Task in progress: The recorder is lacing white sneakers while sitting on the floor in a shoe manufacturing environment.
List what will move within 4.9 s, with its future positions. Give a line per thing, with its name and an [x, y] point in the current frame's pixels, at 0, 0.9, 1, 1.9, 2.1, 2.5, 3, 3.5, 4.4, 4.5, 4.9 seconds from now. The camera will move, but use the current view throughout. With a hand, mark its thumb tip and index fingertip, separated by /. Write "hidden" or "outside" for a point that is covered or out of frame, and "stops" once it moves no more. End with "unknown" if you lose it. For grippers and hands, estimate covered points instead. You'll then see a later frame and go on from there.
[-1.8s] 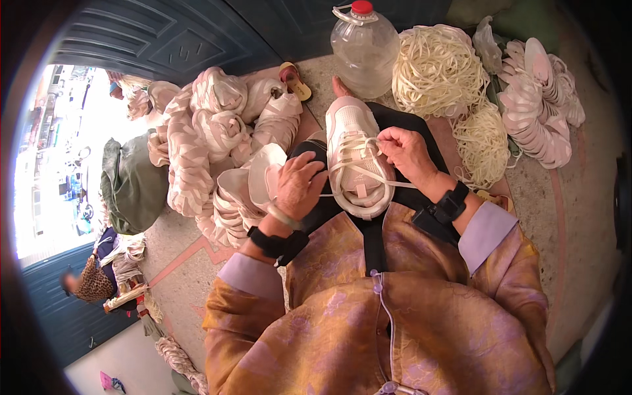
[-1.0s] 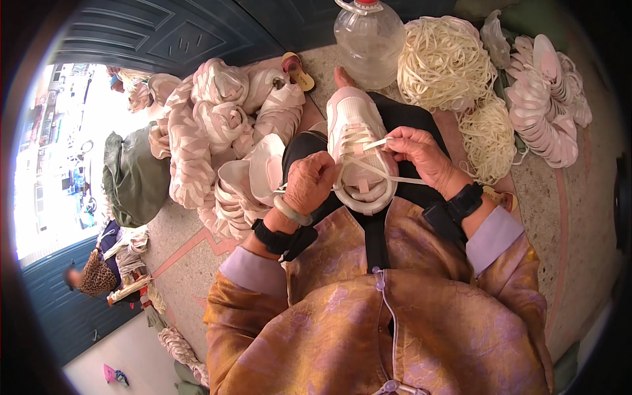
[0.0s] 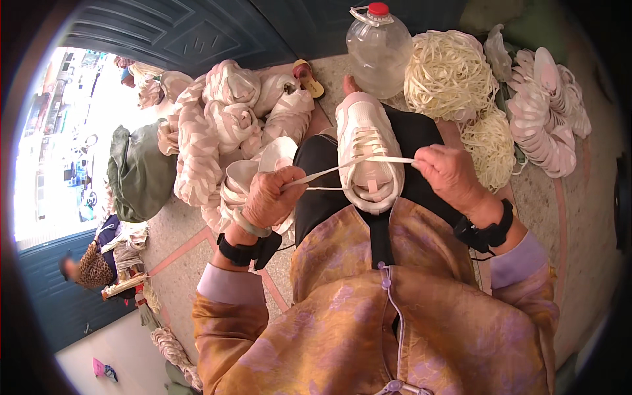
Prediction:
flat white shoelace: [368, 158] [367, 156] [368, 155] [369, 159] [369, 159] [370, 154] [369, 155] [367, 154] [366, 147] stops
left hand: [303, 187]/[300, 186] [284, 178]/[282, 173] [282, 177]/[281, 173] [315, 194]/[315, 208] [341, 171]/[340, 185] [326, 147]/[333, 160] [336, 158]/[338, 165] [335, 157]/[339, 154] [341, 156]/[341, 147] stops
right hand: [420, 163]/[424, 162] [419, 163]/[424, 160] [422, 161]/[426, 158] [453, 178]/[454, 189] [408, 165]/[409, 174] [406, 143]/[401, 147] [398, 155]/[396, 155] [387, 160]/[392, 157] [360, 176]/[358, 179] [358, 174]/[355, 176] [360, 169]/[353, 169]

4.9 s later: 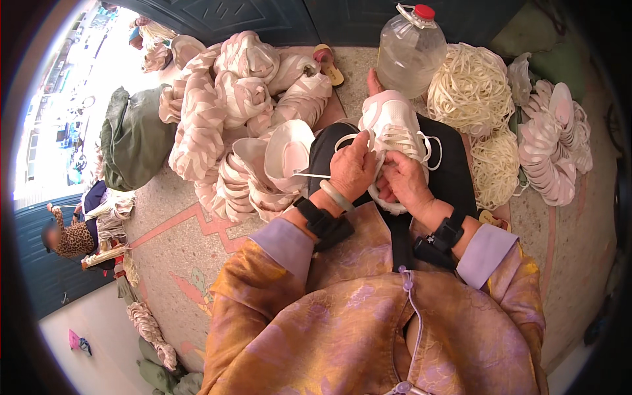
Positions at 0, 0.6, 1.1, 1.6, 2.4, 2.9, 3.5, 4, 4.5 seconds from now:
left hand: [369, 152]/[369, 142] [369, 152]/[360, 143] [372, 168]/[371, 153] [402, 172]/[402, 165] [406, 170]/[410, 169] [379, 185]/[376, 191] [361, 150]/[359, 140] [355, 131]/[357, 131] [321, 134]/[326, 132]
right hand: [385, 167]/[377, 166] [380, 162]/[374, 167] [406, 178]/[406, 184] [441, 191]/[447, 188] [413, 159]/[419, 168] [410, 177]/[420, 167] [422, 149]/[429, 153] [428, 152]/[424, 147] [434, 150]/[431, 133]

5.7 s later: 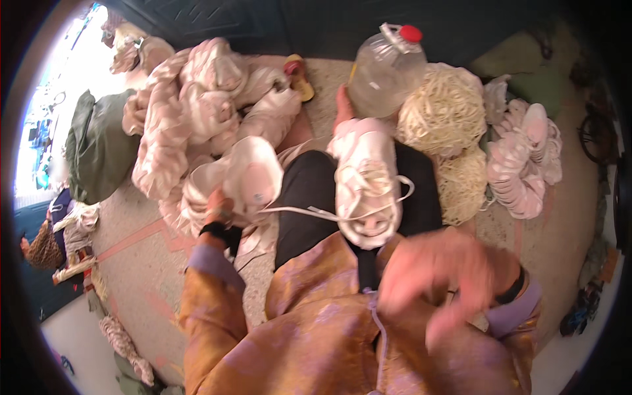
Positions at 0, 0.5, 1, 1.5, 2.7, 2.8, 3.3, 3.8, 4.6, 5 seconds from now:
white and pink sneaker upper: [252, 176] [252, 180] [268, 181] [306, 205] [358, 186] stops
left hand: [224, 199]/[225, 193] [209, 228]/[205, 214] [236, 227]/[247, 223] [303, 262]/[278, 217] [376, 247]/[381, 234] [378, 258]/[386, 250] [335, 178]/[328, 170] [342, 196]/[331, 190] [340, 215]/[336, 205] [345, 211]/[344, 205]

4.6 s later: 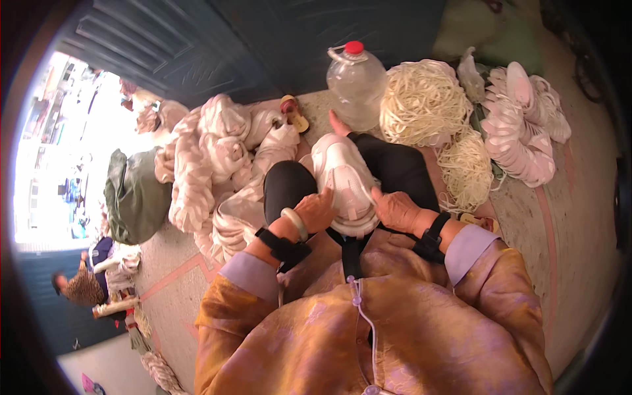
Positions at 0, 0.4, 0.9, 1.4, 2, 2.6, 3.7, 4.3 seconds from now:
flat white shoelace: hidden hidden [402, 127] [385, 126] [376, 200] [380, 186] [378, 177] [346, 171]
left hand: [332, 211]/[327, 204] [325, 201]/[325, 198] [311, 194]/[316, 191] [316, 194]/[320, 183] [303, 219]/[308, 217] [292, 213]/[296, 212] [334, 203]/[334, 201] [343, 179]/[340, 177]
right hand: [379, 206]/[378, 198] [384, 173]/[388, 177] [403, 127]/[405, 129] [388, 133]/[392, 135] [424, 192]/[422, 185] [460, 168]/[458, 159] [423, 154]/[426, 152] [351, 173]/[349, 169]

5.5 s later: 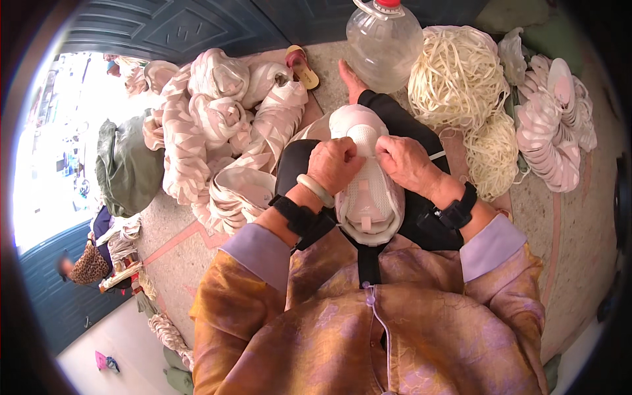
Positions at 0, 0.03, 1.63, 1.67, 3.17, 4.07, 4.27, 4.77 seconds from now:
flat white shoelace: [369, 153] [369, 154] [367, 158] [367, 159] [384, 155] [384, 161] [377, 163] [369, 165]
left hand: [361, 159]/[351, 158] [361, 159]/[350, 158] [357, 170]/[352, 161] [357, 170]/[352, 160] [353, 194]/[341, 163] [354, 194]/[347, 177] [356, 170]/[353, 162] [357, 173]/[355, 164]
right hand: [380, 149]/[383, 152] [380, 149]/[383, 152] [375, 156]/[379, 157] [374, 156]/[378, 156] [388, 220]/[386, 206] [388, 224]/[386, 216] [390, 168]/[394, 160] [372, 168]/[382, 162]

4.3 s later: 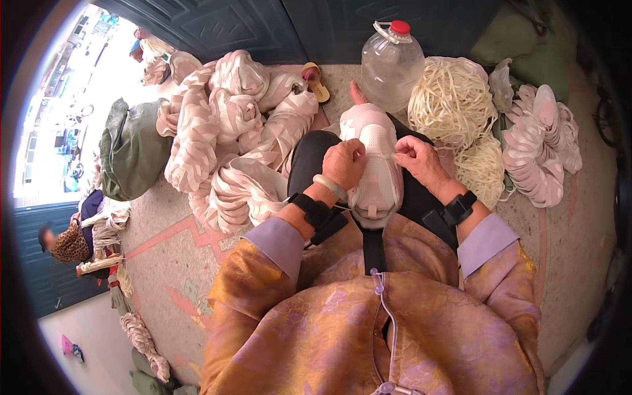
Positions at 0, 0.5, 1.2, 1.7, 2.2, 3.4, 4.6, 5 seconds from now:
flat white shoelace: [381, 154] [374, 157] [363, 155] [372, 158] [372, 155] [405, 142] [368, 157] [368, 158]
left hand: [363, 160]/[361, 153] [363, 163]/[362, 155] [277, 155]/[275, 160] [334, 169]/[340, 148] [246, 144]/[252, 140] [101, 158]/[102, 159] [348, 166]/[350, 171] [343, 156]/[340, 162]
right hand: [392, 158]/[396, 153] [376, 160]/[385, 157] [397, 166]/[399, 160] [412, 163]/[420, 164] [458, 164]/[459, 164] [599, 223]/[597, 218] [388, 153]/[387, 155] [388, 156]/[389, 155]

